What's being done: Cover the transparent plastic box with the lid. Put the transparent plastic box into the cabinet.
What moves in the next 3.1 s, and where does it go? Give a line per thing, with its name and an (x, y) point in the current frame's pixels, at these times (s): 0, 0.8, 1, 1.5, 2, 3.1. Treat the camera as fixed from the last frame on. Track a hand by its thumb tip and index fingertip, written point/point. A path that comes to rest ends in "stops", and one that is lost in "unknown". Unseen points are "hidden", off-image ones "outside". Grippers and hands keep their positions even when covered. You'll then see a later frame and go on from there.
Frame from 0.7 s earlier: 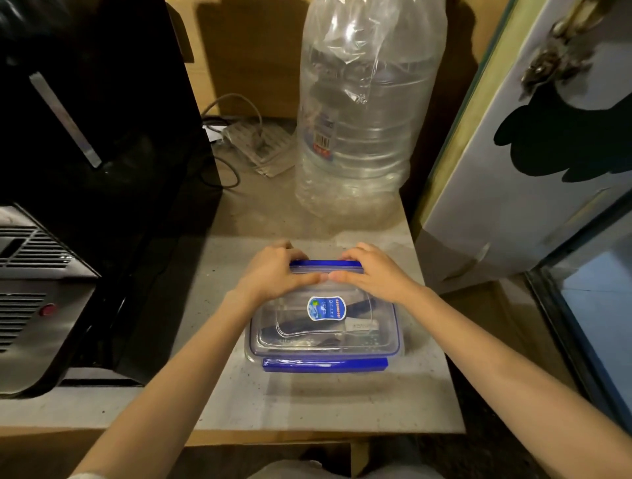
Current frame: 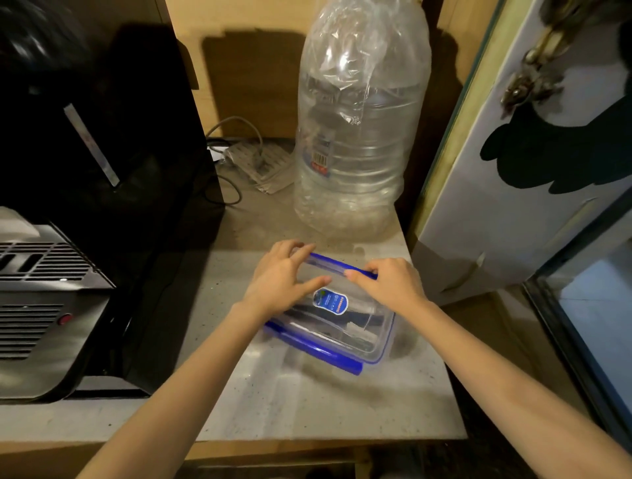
transparent plastic box with blue-latched lid: (328, 311) (338, 283) (346, 243) outside hidden hidden
left hand: (330, 277)/(313, 245) (328, 350)/(300, 252) (322, 299)/(293, 207) outside unknown
right hand: (345, 269)/(363, 280) (374, 267)/(378, 266) (399, 228)/(390, 232) outside unknown

